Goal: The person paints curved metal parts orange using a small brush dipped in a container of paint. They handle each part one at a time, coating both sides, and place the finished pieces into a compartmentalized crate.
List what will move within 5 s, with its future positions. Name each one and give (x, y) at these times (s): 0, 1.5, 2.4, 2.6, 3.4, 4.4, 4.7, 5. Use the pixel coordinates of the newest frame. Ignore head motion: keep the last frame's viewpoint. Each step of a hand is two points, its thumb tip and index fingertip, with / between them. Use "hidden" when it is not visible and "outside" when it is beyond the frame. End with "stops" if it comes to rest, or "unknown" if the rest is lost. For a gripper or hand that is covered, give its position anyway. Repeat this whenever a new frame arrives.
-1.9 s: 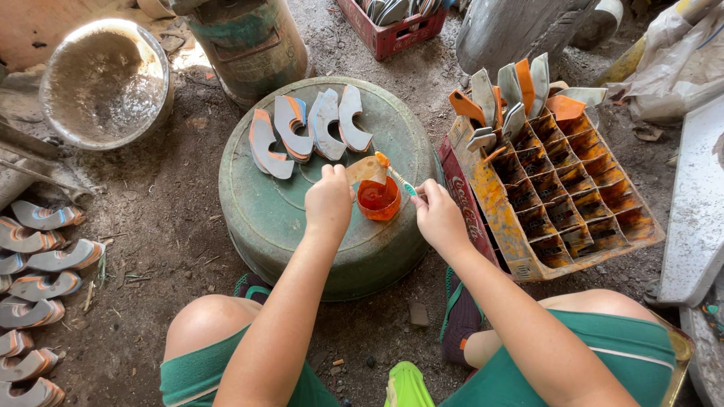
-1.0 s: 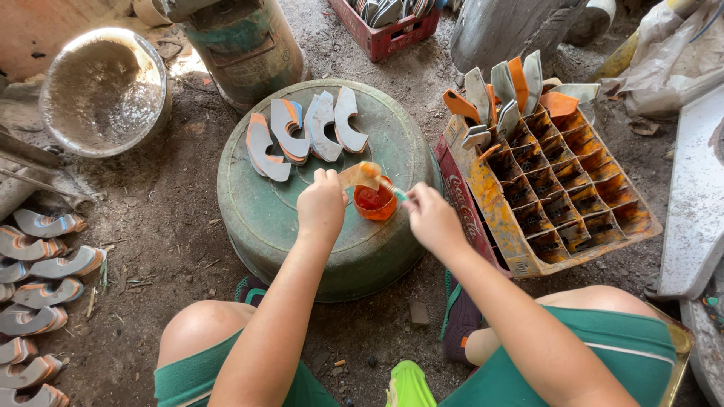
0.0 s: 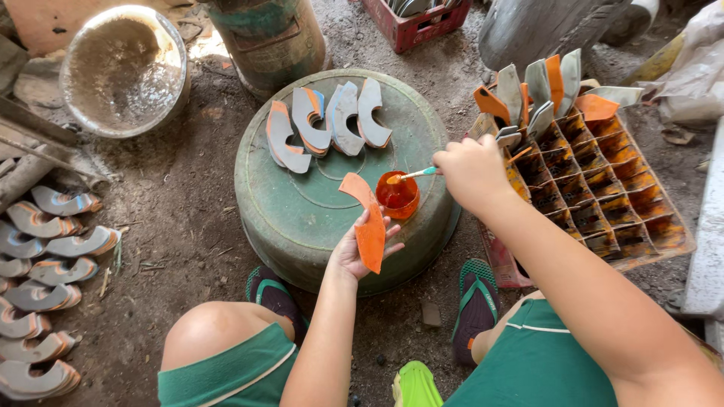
green and white toothbrush: (416, 174) (417, 182) (410, 173) (420, 190) (421, 180) (424, 167) (427, 180) (423, 171)
glossy orange curved piece: (370, 220) (381, 223) (390, 226) (374, 220) (374, 221) (381, 223) (377, 223) (384, 228)
left hand: (365, 211)/(378, 211) (377, 211)/(395, 217) (385, 214)/(403, 223) (375, 209)/(391, 216) (375, 209)/(390, 217) (379, 212)/(396, 220) (376, 213)/(395, 219) (384, 216)/(401, 224)

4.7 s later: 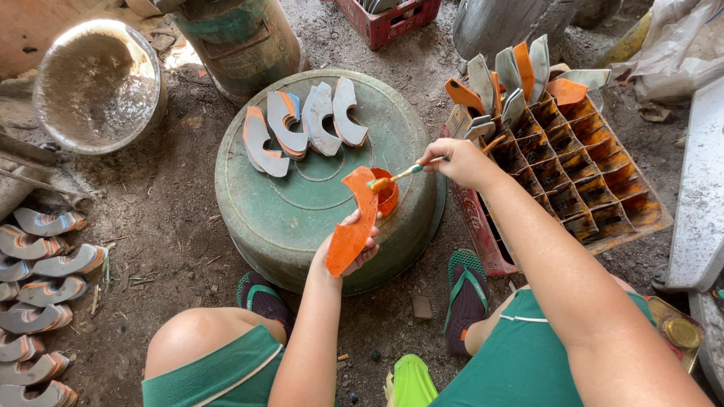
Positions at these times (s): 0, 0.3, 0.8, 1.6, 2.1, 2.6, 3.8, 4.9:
green and white toothbrush: (400, 175) (395, 167) (394, 181) (387, 182) (387, 161) (389, 190) (417, 190) (417, 190)
glossy orange curved piece: (356, 222) (364, 226) (351, 218) (359, 220) (357, 218) (352, 215) (452, 106) hidden
left hand: (355, 212)/(374, 217) (363, 214)/(381, 221) (348, 206)/(364, 212) (352, 208)/(370, 213) (350, 208)/(369, 213) (341, 205)/(362, 212) (417, 126)/(417, 107) (541, 115)/(567, 96)
right hand: (427, 170)/(423, 167) (425, 163)/(419, 159) (422, 176)/(416, 171) (417, 168)/(415, 169) (414, 156)/(413, 154) (413, 181)/(410, 173) (509, 140)/(515, 120) (637, 111)/(641, 109)

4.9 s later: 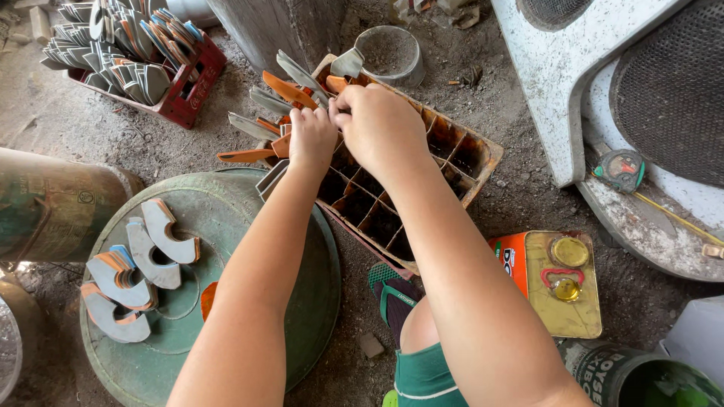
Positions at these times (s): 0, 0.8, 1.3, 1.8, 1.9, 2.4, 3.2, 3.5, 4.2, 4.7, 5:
rust-speckled white curved piece: hidden hidden hidden hidden hidden hidden hidden hidden (160, 332) (173, 357) (160, 361)
plain grey curved piece: (106, 320) (106, 320) (106, 320) (106, 320) (106, 320) (106, 320) (143, 294) (151, 295) (172, 319) (182, 339) (175, 337)
pale orange curved piece: hidden hidden hidden hidden hidden hidden hidden hidden (108, 371) (126, 396) (126, 387)
left hand: (322, 127)/(329, 97) (339, 129)/(332, 87) (352, 101)/(340, 76) (257, 118)/(255, 100) (212, 138)/(210, 119) (87, 276)/(82, 267) (146, 330)/(141, 323) (151, 322)/(151, 315) (158, 320)/(183, 318) (172, 354)/(196, 342) (164, 371)/(184, 374)
right hand: (339, 121)/(346, 113) (372, 130)/(373, 126) (369, 131)/(369, 128) (362, 129)/(363, 124) (356, 129)/(356, 124) (243, 193)/(242, 185) (140, 342)/(117, 312) (142, 331)/(136, 298) (163, 347)/(163, 328) (168, 357)/(166, 343) (180, 356)/(171, 341)

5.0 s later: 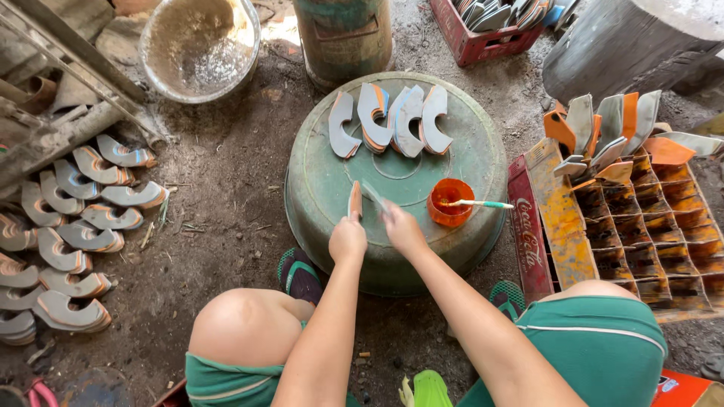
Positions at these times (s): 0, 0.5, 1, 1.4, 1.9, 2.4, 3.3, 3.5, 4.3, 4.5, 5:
rust-speckled white curved piece: (354, 203) (349, 212) (349, 166) (379, 158) (406, 159) (414, 167) (472, 176) (476, 177) (479, 165) (469, 164) (446, 160)
plain grey curved piece: (377, 199) (390, 204) (404, 175) (426, 158) (419, 169) (422, 183) (464, 165) (469, 168) (477, 161) (483, 164) (501, 168)
pale orange curved piece: (358, 201) (371, 223) (380, 240) stops
left hand: (355, 213)/(354, 226) (344, 214)/(343, 220) (347, 174)/(352, 172) (376, 172)/(384, 163) (401, 168)/(405, 162) (410, 172)/(389, 134) (450, 184)/(456, 174) (450, 185)/(467, 190) (456, 200)/(460, 177) (459, 208)/(463, 174) (468, 213)/(468, 169)
right hand: (382, 215)/(382, 200) (395, 222)/(398, 204) (420, 199)/(413, 182) (451, 182)/(439, 160) (438, 197)/(425, 161) (444, 173)/(417, 180) (505, 137)/(496, 133) (517, 136)/(510, 132) (515, 131)/(481, 129) (518, 136)/(486, 124) (542, 146)/(508, 124)

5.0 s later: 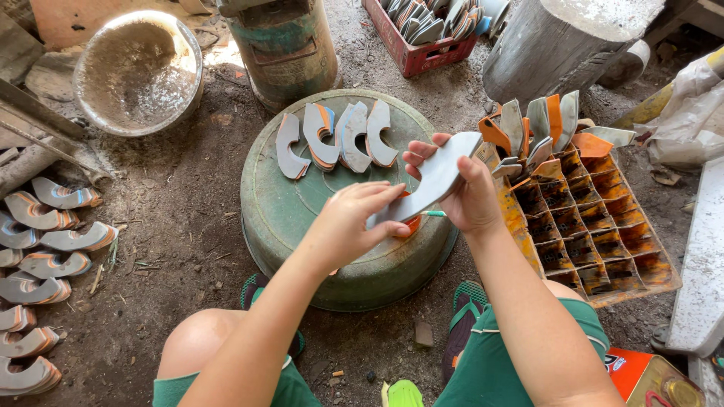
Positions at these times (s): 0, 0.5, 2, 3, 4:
green and white toothbrush: (430, 213) (430, 213) (420, 223) (425, 228) (420, 225)
rust-speckled white curved piece: (387, 175) (366, 173) (347, 206) (351, 203) (340, 208)
plain grey curved piece: (434, 181) (363, 171) hidden hidden hidden
left hand: (406, 228)/(403, 185) (363, 182)/(372, 186) (331, 209)/(355, 202) (333, 209)/(357, 204) (323, 216)/(336, 199)
right hand: (465, 159)/(437, 139) (419, 197)/(430, 185) (434, 235)/(449, 236) (438, 238)/(452, 243) (430, 239)/(443, 241)

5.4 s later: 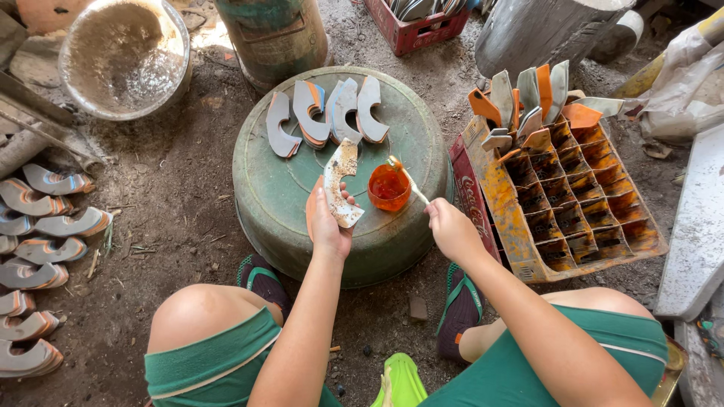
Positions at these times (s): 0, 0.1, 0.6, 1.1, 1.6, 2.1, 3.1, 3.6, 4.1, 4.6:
green and white toothbrush: (412, 184) (411, 184) (411, 191) (406, 194) (406, 196) stops
rust-speckled white curved piece: (335, 183) (336, 183) (340, 186) (355, 191) (353, 191) (376, 202) stops
left hand: (318, 189)/(342, 182) (319, 190)/(343, 183) (322, 193)/(346, 186) (341, 197)/(362, 191) (339, 197)/(359, 190) (364, 214)/(383, 207) stops
right hand: (430, 204)/(429, 208) (430, 205)/(418, 209) (432, 208)/(434, 202) (424, 216)/(429, 214) (424, 218)/(425, 219) (420, 221)/(421, 222) (418, 217)/(425, 219) (422, 218)/(431, 216) (424, 215)/(432, 216) (425, 212)/(432, 216)

